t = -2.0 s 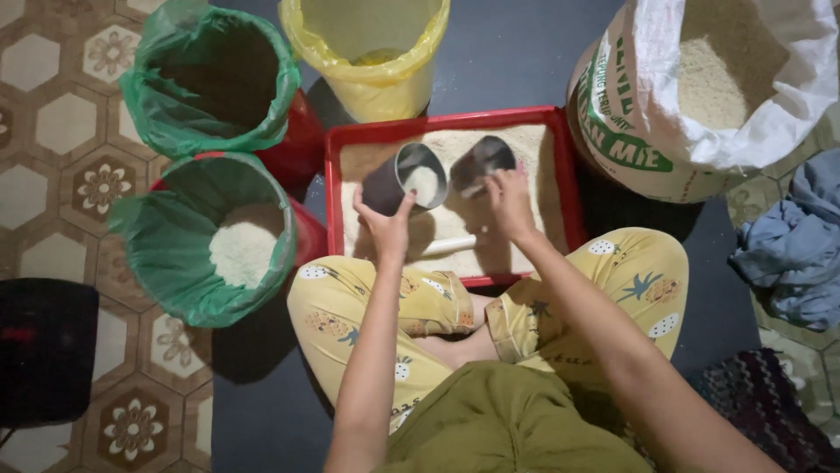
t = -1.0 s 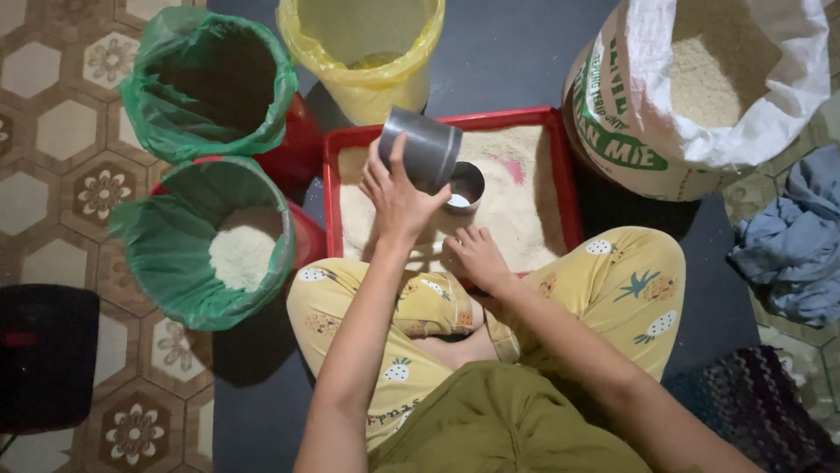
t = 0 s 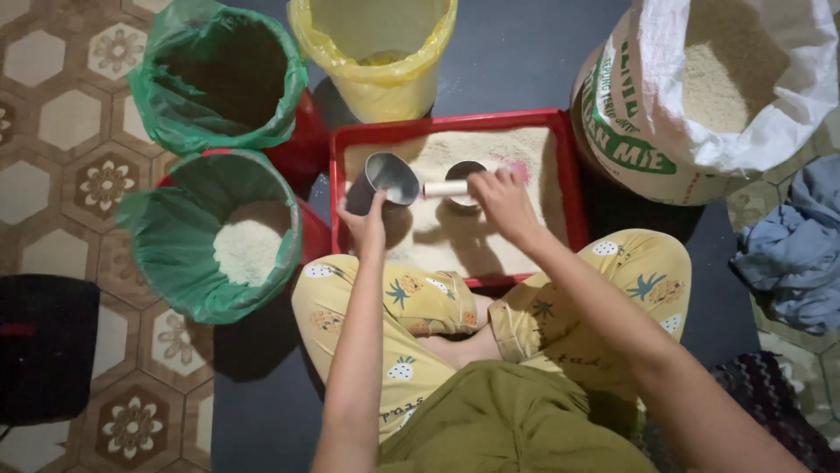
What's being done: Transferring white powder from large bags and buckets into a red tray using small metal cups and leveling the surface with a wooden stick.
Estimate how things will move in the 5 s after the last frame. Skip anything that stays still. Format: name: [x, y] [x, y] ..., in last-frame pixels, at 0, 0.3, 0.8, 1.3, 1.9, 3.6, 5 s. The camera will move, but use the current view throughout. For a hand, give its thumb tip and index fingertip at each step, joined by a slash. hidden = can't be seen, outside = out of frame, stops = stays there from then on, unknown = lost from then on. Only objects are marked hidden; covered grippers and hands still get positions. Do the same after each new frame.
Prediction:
large dark gray metal cup: [385, 184] [393, 192] [406, 187] [420, 191] [422, 203] hidden [387, 182]
small shiny steel cup: [465, 185] [465, 185] [468, 186] [473, 184] [303, 157] [355, 193] [439, 227]
white leveling stick: [466, 188] [467, 171] [476, 239] stops
left hand: [384, 192]/[345, 197] [381, 189]/[375, 198] [396, 186]/[386, 190] [409, 201]/[392, 196] [410, 210]/[397, 195] [317, 216]/[347, 181] [464, 273]/[411, 194]
right hand: [473, 190]/[471, 179] [473, 175]/[473, 165] [474, 214]/[494, 175] [458, 207]/[491, 160] [354, 187]/[289, 119] [367, 245]/[390, 144] [423, 242]/[425, 241]

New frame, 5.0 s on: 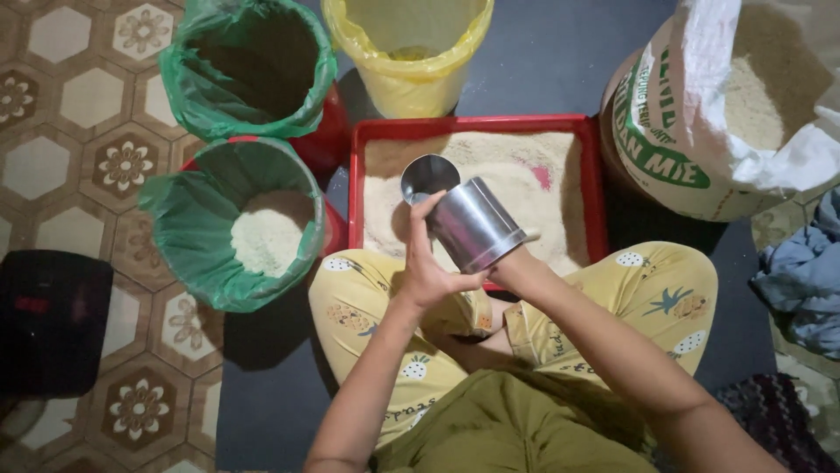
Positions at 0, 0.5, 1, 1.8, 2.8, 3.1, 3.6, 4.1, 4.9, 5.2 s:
large dark gray metal cup: [428, 181] [428, 181] [428, 181] [428, 181] [435, 183] [455, 175] [447, 172] [432, 174] [421, 187] [409, 197]
small shiny steel cup: [476, 225] [490, 216] [480, 207] [469, 192] [566, 167] [560, 175] [526, 183] [545, 175] [497, 162] [482, 188]
left hand: [493, 272]/[443, 189] [502, 265]/[463, 177] [490, 259]/[449, 168] [474, 216]/[437, 167] [419, 186]/[393, 193] [441, 177]/[418, 175] [466, 187]/[418, 157] [457, 196]/[424, 161] [401, 190]/[381, 200] [403, 207]/[364, 220]
right hand: [453, 238]/[454, 237] [442, 229]/[444, 228] [441, 219]/[441, 218] [491, 224]/[491, 222] [539, 179]/[590, 152] [536, 184]/[583, 162] [544, 174]/[552, 177] [548, 182]/[551, 188] [511, 180]/[507, 179] [486, 220]/[486, 206]

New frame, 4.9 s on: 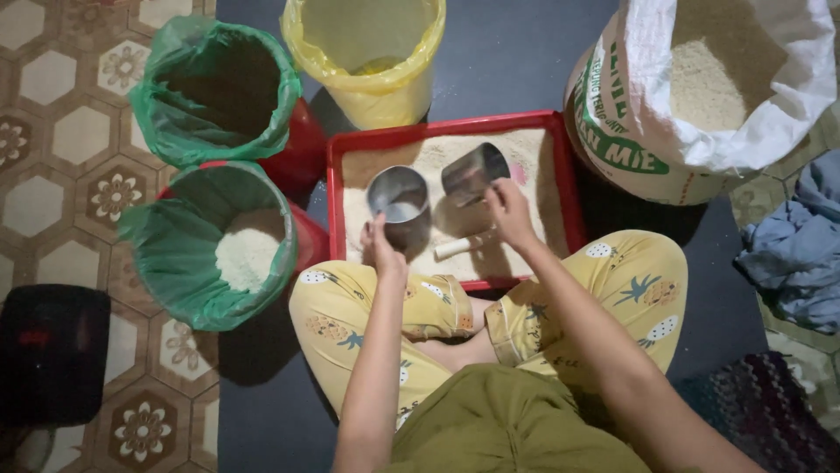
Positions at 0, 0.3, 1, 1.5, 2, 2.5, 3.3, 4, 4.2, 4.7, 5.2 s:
large dark gray metal cup: [399, 204] [386, 214] [444, 142] [425, 139] [381, 209] [382, 207] [406, 200] [423, 218] [436, 211] [430, 240] [414, 203]
small shiny steel cup: [475, 173] [463, 200] [469, 195] [469, 195] [469, 195] [469, 195] [465, 197] [344, 172] [279, 184] [203, 164] [345, 159]
white leveling stick: [470, 243] [470, 243] [470, 243] [480, 239] [458, 218] [477, 190] [476, 246] stops
left hand: [383, 208]/[366, 219] [384, 224]/[349, 239] [472, 186]/[438, 135] [456, 179]/[423, 136] [416, 218]/[365, 195] [420, 214]/[370, 192] [435, 218]/[395, 190] [447, 213]/[400, 192] stops
right hand: [489, 190]/[486, 189] [469, 230]/[467, 217] [469, 252]/[466, 237] [468, 248]/[464, 238] [454, 222]/[453, 210] [463, 196]/[464, 183] [449, 225]/[478, 172] [367, 209]/[343, 138] [307, 209]/[248, 171] [233, 173]/[153, 199] [372, 202]/[362, 135]

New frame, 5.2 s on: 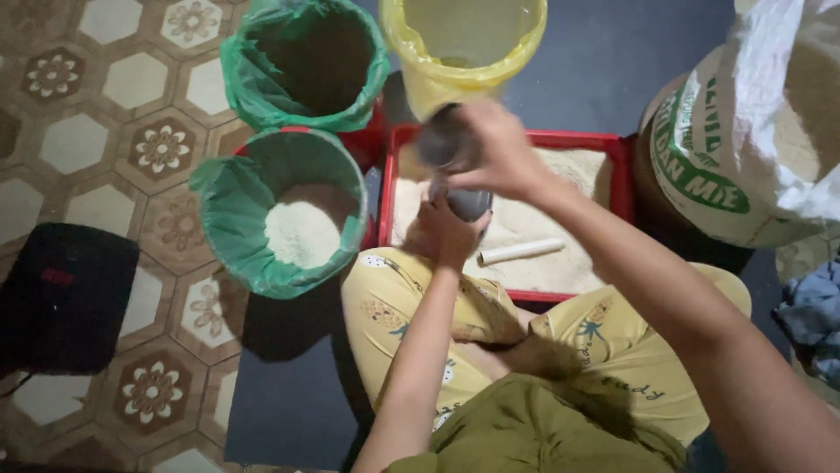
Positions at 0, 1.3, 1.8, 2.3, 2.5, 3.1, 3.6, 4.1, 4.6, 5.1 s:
large dark gray metal cup: [466, 202] [459, 203] [471, 207] [493, 185] [502, 175] [508, 171] [436, 197] [448, 201] [465, 198] [468, 199]
small shiny steel cup: [446, 138] [534, 200] [528, 213] [522, 213] [516, 212] [516, 212] [516, 212] [516, 212] [520, 203] [539, 183]
white leveling stick: [521, 251] [521, 251] [521, 251] [521, 251] [521, 251] [519, 258] [510, 188] [522, 228] [515, 258] [515, 258]
left hand: [493, 214]/[449, 186] [464, 208]/[423, 207] [478, 213]/[433, 208] [520, 213]/[480, 181] [525, 210]/[496, 172] [525, 211]/[508, 173] [445, 197]/[398, 199] [465, 200]/[415, 190] [479, 212]/[439, 185] [485, 210]/[440, 185]
right hand: [445, 189]/[451, 122] [535, 221]/[538, 219] [522, 232]/[532, 221] [524, 239]/[540, 215] [517, 250]/[522, 239] [519, 250]/[516, 246] [515, 191]/[513, 181] [527, 230]/[528, 218] [499, 226]/[541, 175] [512, 194]/[561, 160]

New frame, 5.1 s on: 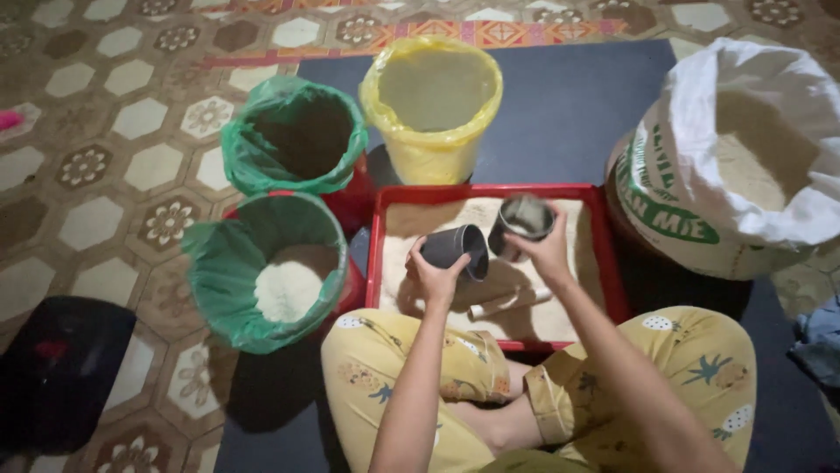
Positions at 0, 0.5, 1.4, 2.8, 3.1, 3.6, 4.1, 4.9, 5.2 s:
large dark gray metal cup: [455, 251] [450, 259] [433, 244] [431, 240] [445, 239] [484, 210] [463, 214] [442, 260] [442, 260]
small shiny steel cup: [521, 226] [347, 151] [544, 215] [501, 262] stops
white leveling stick: [509, 304] [509, 304] [509, 304] [509, 304] [509, 304] [509, 304] [513, 306] [503, 255] [532, 301]
left hand: [473, 260]/[426, 239] [465, 258]/[420, 240] [465, 263]/[420, 236] [442, 247]/[393, 242] [467, 250]/[416, 229] [502, 253]/[493, 212] [487, 247]/[466, 211] [380, 252]/[346, 228] [343, 268]/[331, 251]
right hand: [497, 241]/[542, 204] [353, 185]/[291, 178] [543, 220]/[555, 218] [494, 286]/[501, 286] [493, 289]/[499, 283] [503, 314]/[500, 300] [503, 310]/[495, 304] [491, 262]/[485, 251] [521, 309]/[517, 297]

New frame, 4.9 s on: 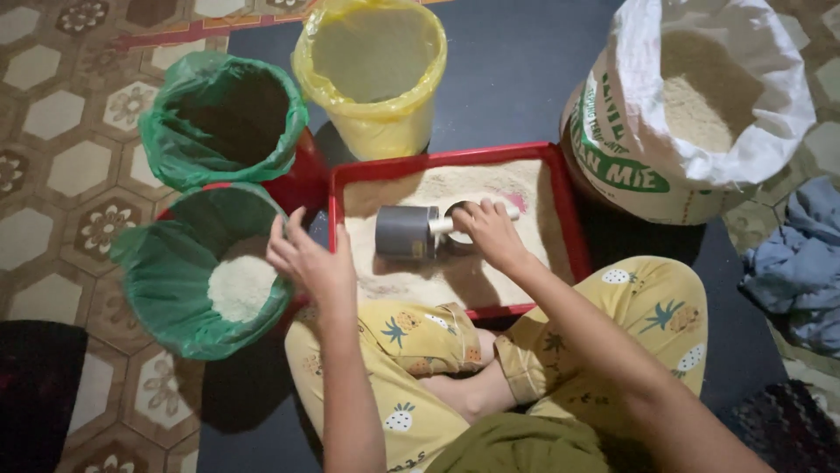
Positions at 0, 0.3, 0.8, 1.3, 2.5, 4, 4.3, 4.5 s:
large dark gray metal cup: [406, 233] [406, 233] [406, 233] [408, 226] [413, 236] [424, 228] [413, 215] [388, 212]
small shiny steel cup: [458, 227] [458, 227] [458, 227] [466, 225] [216, 125] [491, 228] [483, 208] [467, 229]
white leveling stick: [474, 219] [507, 264] [510, 273] stops
red bucket with green liner holding white powder: [213, 269] [214, 267] [231, 261] [223, 269] stops
left hand: [342, 229]/[300, 208] [305, 249]/[290, 232] [320, 256]/[304, 236] [439, 247]/[392, 212] [445, 240]/[393, 218] [457, 246]/[405, 212] [414, 225]/[368, 221] [404, 221]/[346, 221]
right hand: [463, 227]/[456, 216] [497, 271]/[491, 260] [494, 261]/[506, 223] [447, 250]/[486, 197] [251, 134]/[166, 170] [504, 224]/[507, 226] [498, 223]/[495, 223] [469, 250]/[473, 247]

